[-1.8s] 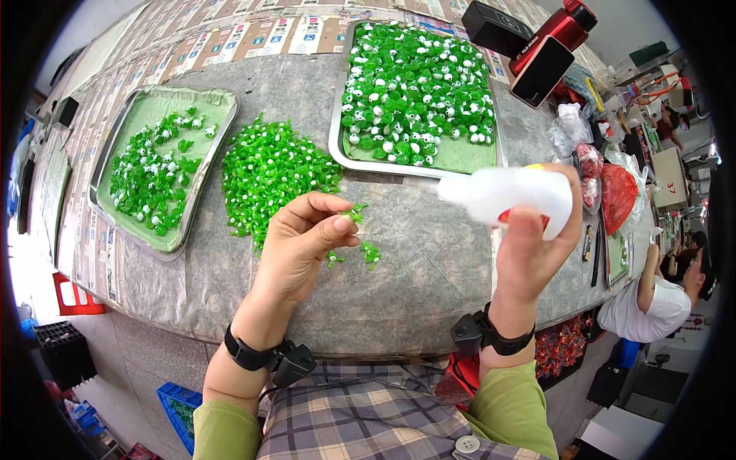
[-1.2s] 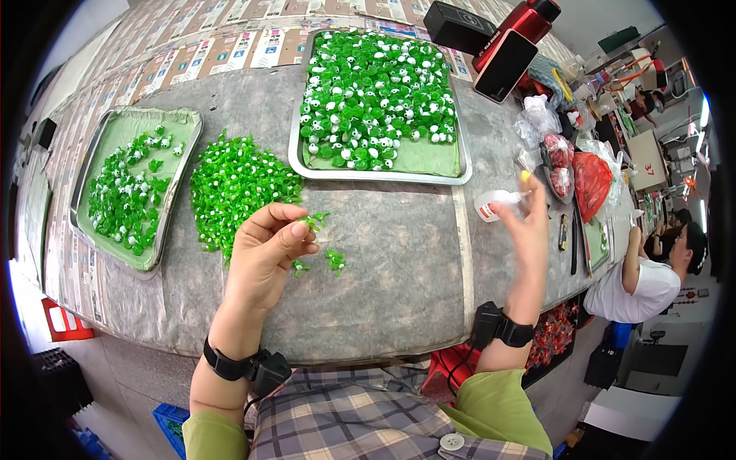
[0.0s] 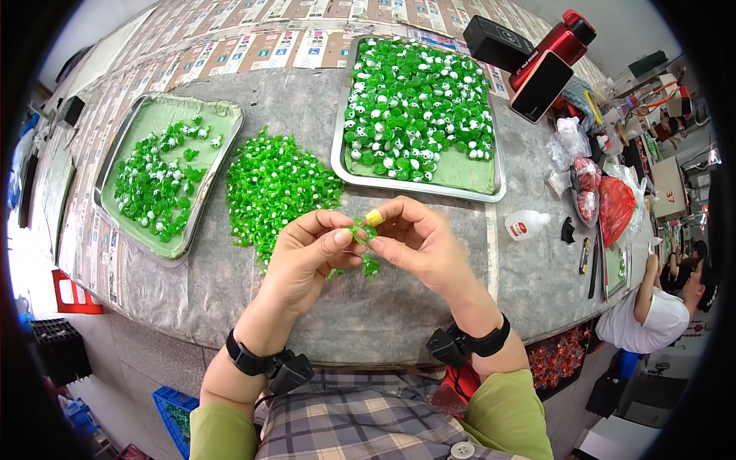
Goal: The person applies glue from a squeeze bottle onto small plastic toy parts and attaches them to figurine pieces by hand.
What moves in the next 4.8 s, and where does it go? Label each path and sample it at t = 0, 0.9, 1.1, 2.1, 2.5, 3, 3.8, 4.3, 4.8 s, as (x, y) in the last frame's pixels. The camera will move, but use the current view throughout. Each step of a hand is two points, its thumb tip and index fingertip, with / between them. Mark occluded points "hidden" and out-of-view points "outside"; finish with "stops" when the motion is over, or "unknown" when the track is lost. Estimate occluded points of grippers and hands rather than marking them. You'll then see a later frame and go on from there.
white glue squeeze bottle: (526, 224) (526, 224) (526, 224) (526, 224) (526, 224) (526, 224) (550, 199) (476, 243) (450, 246)
small green plastic sprig: (355, 231) (357, 227) (358, 225) (231, 170) hidden hidden hidden hidden hidden
white and green panda figurine: (369, 231) (369, 231) (366, 233) (227, 176) hidden hidden hidden hidden hidden
small green plastic sprig: hidden hidden hidden (360, 222) (360, 221) (352, 237) stops
left hand: (341, 231)/(347, 223) (344, 232)/(345, 223) (352, 239)/(349, 228) (219, 191)/(231, 180) (290, 201)/(299, 182) (349, 244)/(349, 230) (341, 232)/(346, 225) stops
right hand: (377, 244)/(371, 221) (380, 239)/(376, 221) (377, 240)/(371, 227) (384, 215)/(381, 205) (359, 225)/(371, 213) (419, 221)/(416, 204) (540, 206)/(545, 178) (434, 280)/(494, 214) (410, 271)/(461, 223)

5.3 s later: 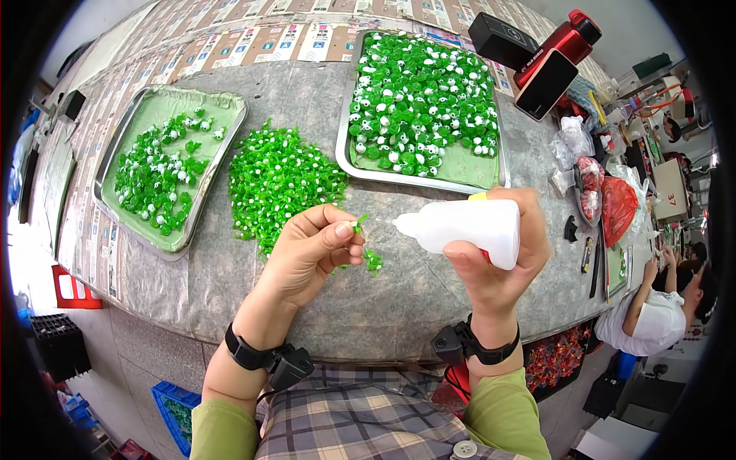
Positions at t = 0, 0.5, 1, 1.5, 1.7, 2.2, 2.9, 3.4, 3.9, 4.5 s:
white glue squeeze bottle: (463, 230) (463, 238) (539, 194) (529, 225) stops
small green plastic sprig: (359, 224) (356, 224) (354, 223) (350, 220) (339, 207) (338, 208) (347, 214) (361, 222) (366, 230) (374, 241)
white and green panda figurine: hidden hidden hidden hidden hidden (430, 150) (373, 233) (388, 217) (375, 230) (382, 239)
left hand: (344, 223)/(348, 226) (345, 223)/(347, 213) (344, 222)/(346, 209) (338, 219)/(342, 210) (324, 208)/(334, 207) (322, 205)/(332, 209) (333, 214)/(341, 209) (345, 223)/(349, 214) (360, 237)/(358, 225) (370, 248)/(367, 241)
right hand: (429, 253)/(478, 206) (429, 257)/(475, 215) (538, 215)/(552, 183) (526, 224)/(538, 206) (564, 206)/(586, 193) (432, 155)/(442, 148) (381, 244)/(375, 221) (393, 227)/(390, 204) (385, 235)/(383, 218) (392, 237)/(377, 225)

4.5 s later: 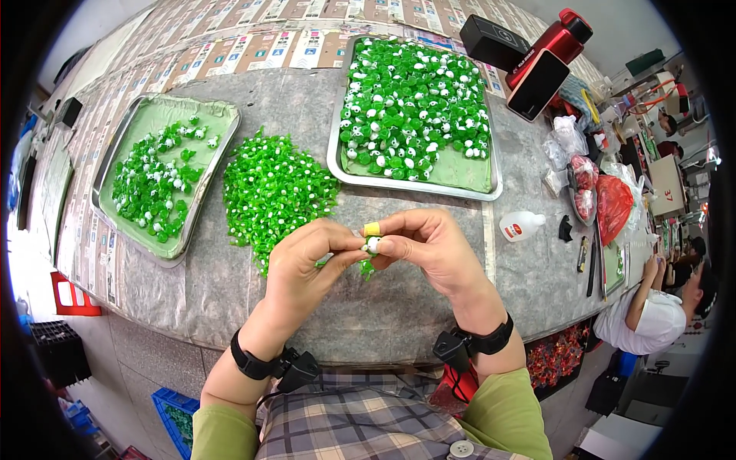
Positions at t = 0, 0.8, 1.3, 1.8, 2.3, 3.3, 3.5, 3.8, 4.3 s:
white glue squeeze bottle: (520, 225) (520, 225) (520, 225) (520, 225) (519, 225) (489, 217) (479, 247) (457, 251) (452, 247)
small green plastic sprig: hidden (364, 262) (363, 239) (353, 242) (324, 219) (348, 237) (351, 235) stops
left hand: (361, 252)/(358, 245) (175, 192)/(186, 169) (312, 214)/(321, 203) (344, 244)/(346, 233) (309, 216)/(310, 210) (336, 230)/(344, 224) stops
right hand: (383, 242)/(368, 230) (381, 230)/(385, 226) (364, 250)/(369, 224) (418, 227)/(417, 197) (514, 236)/(524, 216) (484, 245)/(506, 198) (452, 282)/(493, 223) (422, 277)/(472, 232) (417, 269)/(465, 227)

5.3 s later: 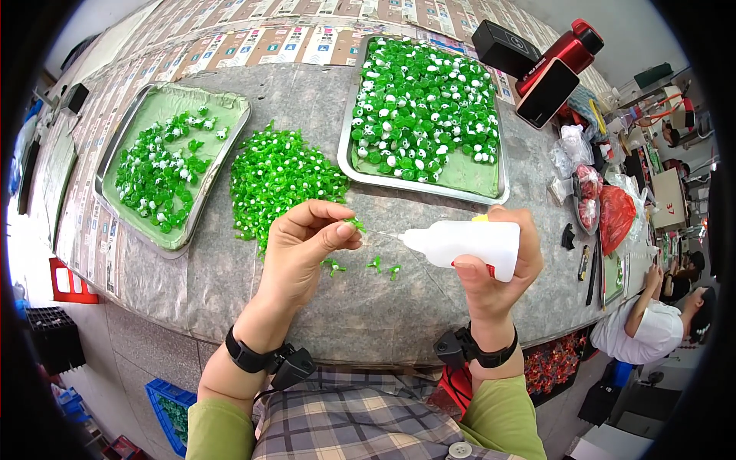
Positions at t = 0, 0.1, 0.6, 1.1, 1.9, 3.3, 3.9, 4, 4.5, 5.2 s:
white glue squeeze bottle: (467, 246) (463, 245) (548, 198) (524, 228) stops
small green plastic sprig: (355, 224) (356, 224) (351, 223) (352, 222) (356, 229) (366, 233) (371, 242) (372, 244) (325, 207) hidden
white and green panda figurine: hidden hidden hidden hidden (405, 190) (381, 232) (381, 239) (382, 241) (328, 199) hidden
small green plastic sprig: (375, 264) (375, 264) (375, 264) (375, 264) (375, 264) (375, 264) (375, 264) (375, 264) (375, 264) (383, 232)
left hand: (345, 225)/(346, 213) (348, 226)/(348, 214) (340, 223)/(342, 213) (342, 220)/(345, 210) (344, 224)/(348, 217) (354, 233)/(353, 223) (364, 247)/(361, 237) (368, 252)/(364, 242) (310, 207)/(311, 200) (376, 237)/(386, 229)
right hand: (442, 260)/(484, 230) (439, 261)/(479, 231) (542, 205)/(555, 178) (570, 214)/(596, 203) (412, 202)/(418, 185) (391, 243)/(392, 223) (388, 245)/(379, 221) (390, 248)/(378, 227) (391, 248)/(390, 232) (395, 234)/(394, 223)

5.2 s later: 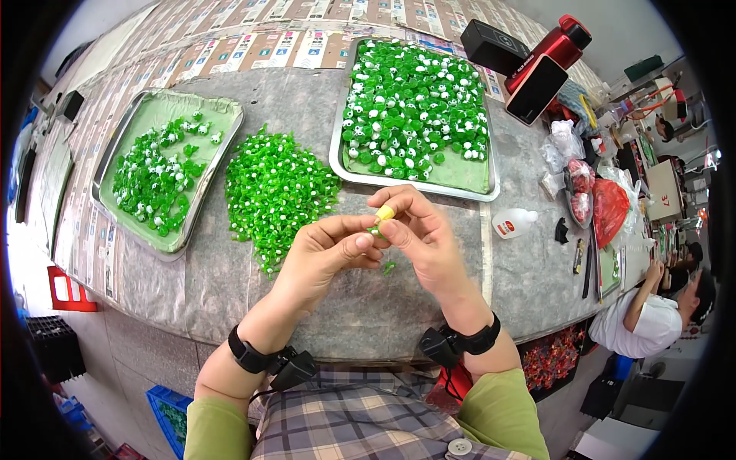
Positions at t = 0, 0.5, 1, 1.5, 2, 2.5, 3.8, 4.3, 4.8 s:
white glue squeeze bottle: (513, 222) (513, 222) (516, 194) (454, 233) (445, 233) (451, 224) (526, 212) (522, 216) (515, 223)
small green plastic sprig: (374, 230) (345, 218) (355, 224) (358, 227) (360, 227) (358, 224) hidden (341, 221) (349, 226)
left hand: (366, 234)/(376, 226) (334, 214)/(340, 206) (342, 225)/(347, 218) (345, 226)/(350, 220) stops
right hand: (385, 230)/(383, 220) (548, 214)/(563, 197) (498, 208)/(510, 179) (424, 259)/(468, 216) (415, 254)/(459, 214) (425, 242)/(468, 206) (518, 215)/(529, 197) (476, 173)/(481, 157) (430, 181)/(433, 159)

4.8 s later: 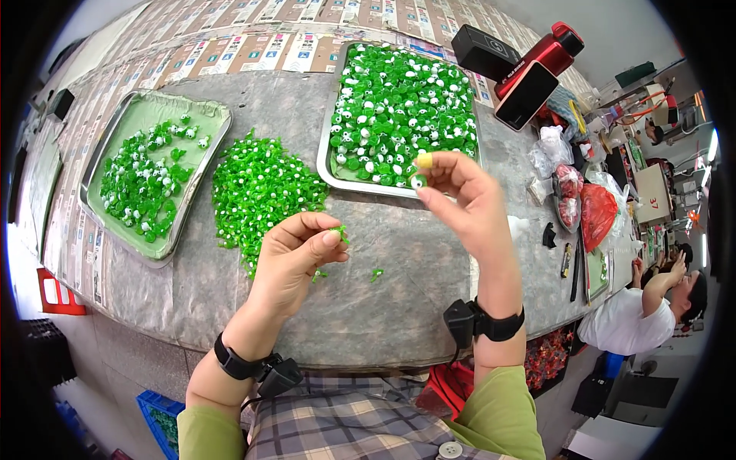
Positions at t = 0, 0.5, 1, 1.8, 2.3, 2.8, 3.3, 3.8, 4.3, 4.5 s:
white glue squeeze bottle: (516, 227) (516, 227) (516, 227) (516, 227) (516, 227) (516, 227) (507, 230) (528, 209) (452, 250) (446, 250)
small green plastic sprig: (340, 233) (354, 236) (355, 241) (325, 221) hidden hidden hidden hidden hidden hidden
white and green panda figurine: (417, 181) (372, 231) (365, 239) (330, 214) hidden hidden hidden hidden hidden hidden
small green plastic sprig: (377, 273) (377, 273) (377, 273) (377, 273) (381, 247) (342, 240) (345, 232) (351, 240) stops
left hand: (330, 233)/(333, 224) (342, 237)/(342, 229) (349, 245)/(348, 237) (318, 224)/(315, 218) (285, 206)/(295, 188) (336, 238)/(343, 232) (331, 230)/(340, 221) (338, 239)/(345, 227) (337, 236)/(341, 232) (338, 237)/(342, 232)
right hand: (423, 190)/(426, 167) (384, 239)/(378, 217) (377, 245)/(370, 226) (384, 235)/(377, 220) (387, 251)/(389, 242) (448, 230)/(459, 215) (501, 241)/(509, 219) (510, 231)/(523, 189) (426, 272)/(470, 229) (418, 272)/(462, 228)

